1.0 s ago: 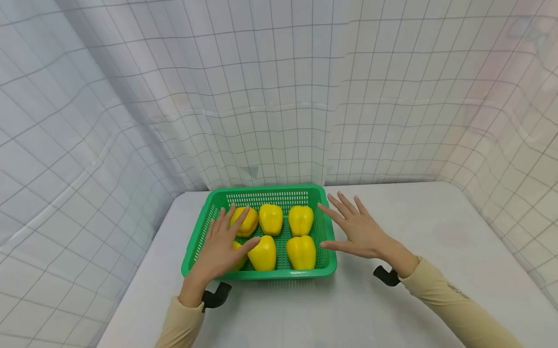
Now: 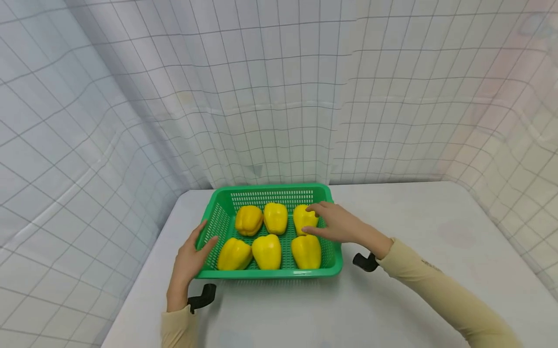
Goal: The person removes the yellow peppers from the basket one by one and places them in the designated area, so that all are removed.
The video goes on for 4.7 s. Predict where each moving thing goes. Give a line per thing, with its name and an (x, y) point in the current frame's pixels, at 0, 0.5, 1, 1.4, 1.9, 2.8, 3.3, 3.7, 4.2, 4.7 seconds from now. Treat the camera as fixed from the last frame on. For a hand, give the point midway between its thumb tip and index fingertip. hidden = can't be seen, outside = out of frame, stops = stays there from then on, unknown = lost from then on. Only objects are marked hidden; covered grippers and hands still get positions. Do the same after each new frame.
yellow bell pepper: (306, 251) (306, 251) (306, 251) (307, 252) (306, 251) (303, 251) (302, 249) (300, 244) (301, 236) (304, 230)
right hand: (296, 221) (289, 231) (290, 237) (287, 242) (285, 240) (282, 245) (281, 241) (281, 235) (282, 228) (287, 222)

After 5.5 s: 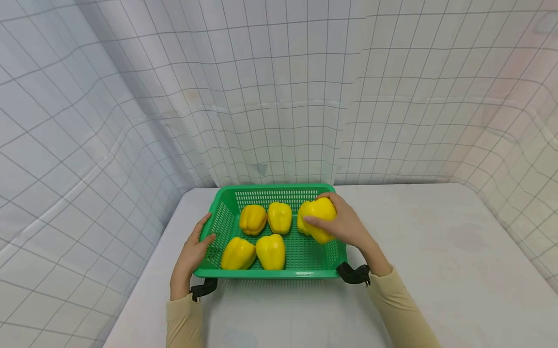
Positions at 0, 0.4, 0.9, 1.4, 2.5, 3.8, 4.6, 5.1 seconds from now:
yellow bell pepper: (320, 220) (330, 215) (347, 206) (360, 205) (362, 210) (360, 215) stops
right hand: (303, 210) (316, 202) (338, 194) (351, 194) (355, 200) (353, 204) stops

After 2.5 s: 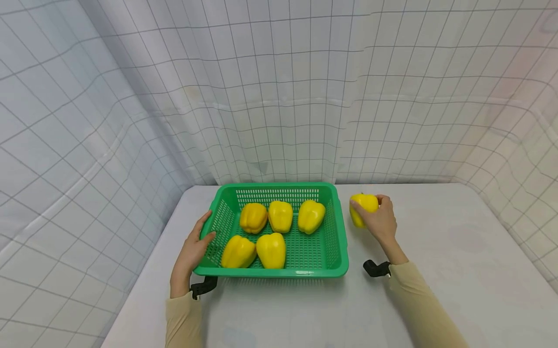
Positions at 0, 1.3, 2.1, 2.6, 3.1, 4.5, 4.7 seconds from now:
right hand: (356, 200) (354, 204) (356, 201) (358, 204) (360, 203) (323, 192) (311, 193)

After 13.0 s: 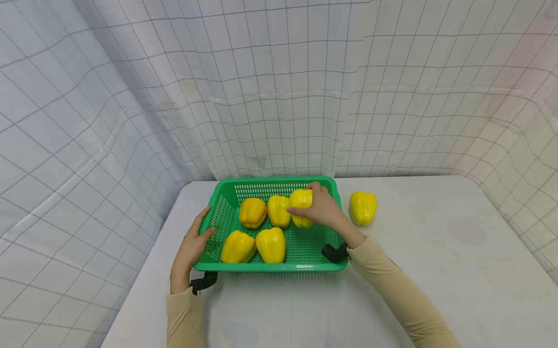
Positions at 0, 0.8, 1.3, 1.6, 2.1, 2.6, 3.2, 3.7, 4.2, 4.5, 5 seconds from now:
yellow bell pepper: (303, 208) (309, 205) (318, 202) (330, 199) (346, 198) (368, 195) (388, 195) (393, 197) (390, 203) stops
right hand: (290, 198) (297, 194) (306, 192) (318, 189) (334, 189) (358, 186) (380, 186) (386, 188) (384, 194) stops

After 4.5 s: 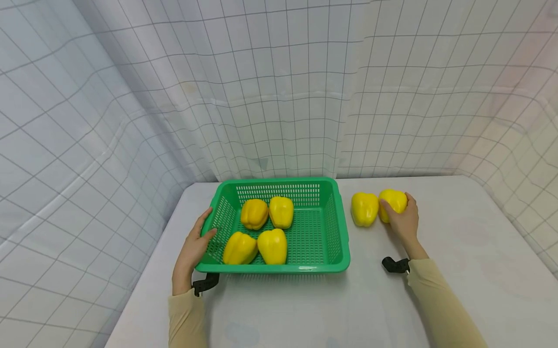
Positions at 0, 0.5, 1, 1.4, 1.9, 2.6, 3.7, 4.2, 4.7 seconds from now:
right hand: (387, 197) (387, 198) (390, 198) (395, 196) (384, 187) (331, 193) (272, 221) (265, 227) (262, 233)

